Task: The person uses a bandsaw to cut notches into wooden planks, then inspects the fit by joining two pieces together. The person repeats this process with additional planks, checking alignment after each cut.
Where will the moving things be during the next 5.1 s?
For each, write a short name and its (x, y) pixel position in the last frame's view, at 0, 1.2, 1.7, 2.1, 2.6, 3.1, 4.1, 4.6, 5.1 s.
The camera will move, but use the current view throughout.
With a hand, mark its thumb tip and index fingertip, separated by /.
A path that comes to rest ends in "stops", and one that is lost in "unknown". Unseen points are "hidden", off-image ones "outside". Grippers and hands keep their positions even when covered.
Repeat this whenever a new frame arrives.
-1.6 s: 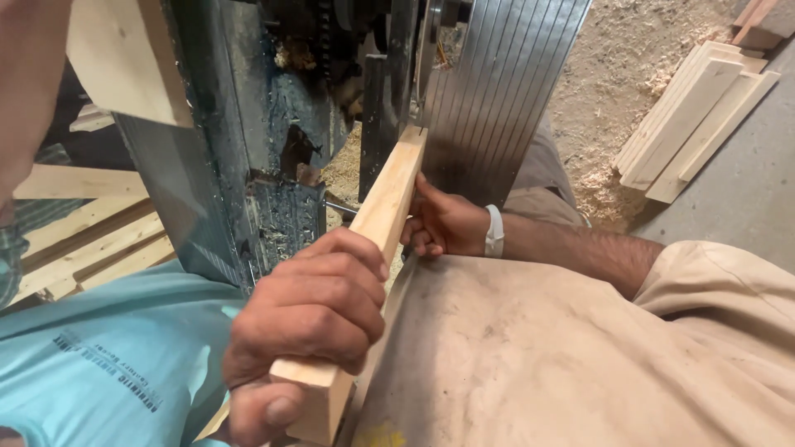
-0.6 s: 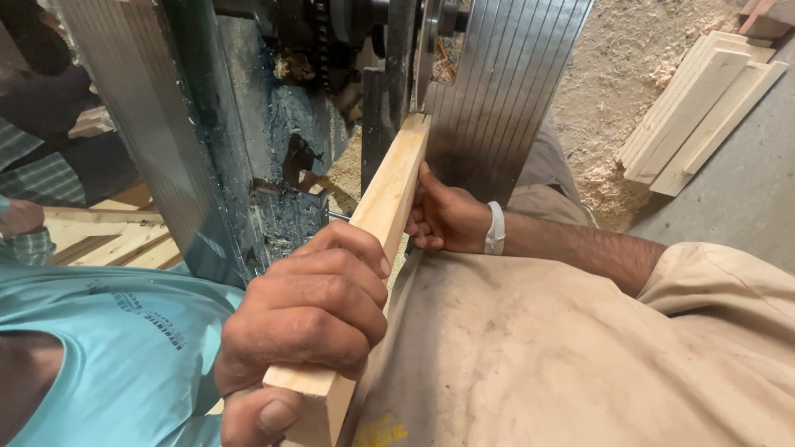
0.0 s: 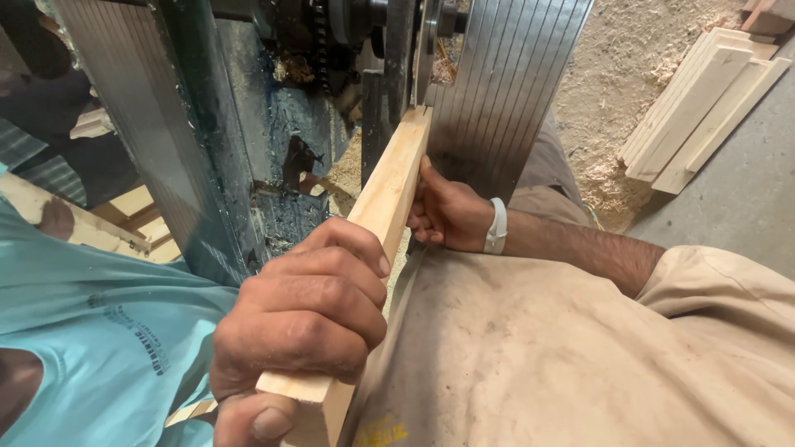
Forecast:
short wooden plank with slotted end: (376, 231) (436, 356) (604, 392) outside outside outside outside outside (211, 442)
left hand: (284, 416)/(357, 367) outside outside outside outside outside outside outside outside
right hand: (428, 157)/(396, 205) (502, 272)/(459, 259) (596, 345)/(594, 315) (631, 405)/(626, 393) (563, 426)/(545, 410) (480, 442)/(466, 437) outside outside (228, 434)/(214, 428)

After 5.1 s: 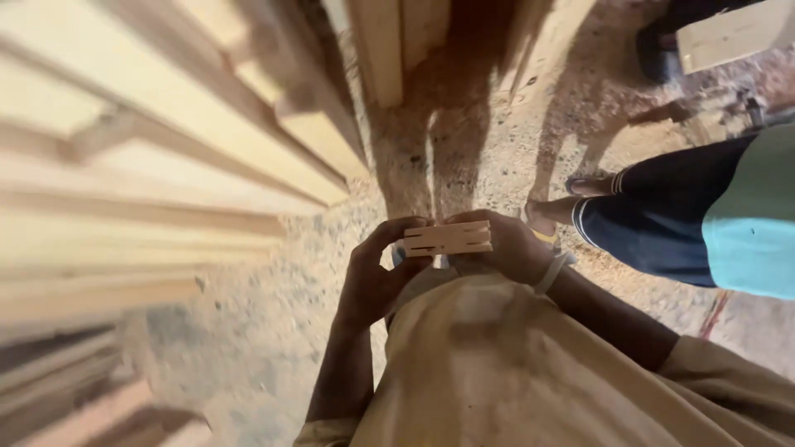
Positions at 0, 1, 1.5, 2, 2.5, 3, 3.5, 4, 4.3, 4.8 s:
short wooden plank with slotted end: (447, 238) (652, 1) outside outside outside outside outside outside outside outside
left hand: (430, 257)/(421, 224) outside outside outside outside outside outside outside outside outside
right hand: (461, 265)/(455, 226) (648, 7)/(651, 10) outside outside outside outside outside outside outside outside

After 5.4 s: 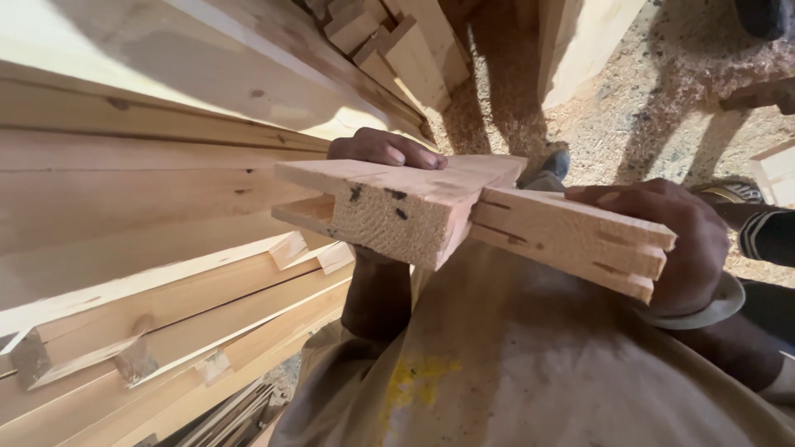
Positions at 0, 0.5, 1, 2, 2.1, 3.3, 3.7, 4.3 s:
short wooden plank with slotted end: (569, 236) (698, 190) (722, 207) (560, 387) outside outside outside outside
long mortised wooden plank with black mark: (401, 201) (541, 33) outside (558, 125) (558, 125) hidden hidden hidden
left hand: (370, 191)/(387, 156) (516, 33)/(495, 20) outside (525, 258)/(520, 246) (532, 276)/(529, 262) outside outside outside
right hand: (579, 229)/(614, 196) (681, 208)/(748, 177) (721, 229)/(774, 216) (546, 408)/(586, 403) outside outside outside outside

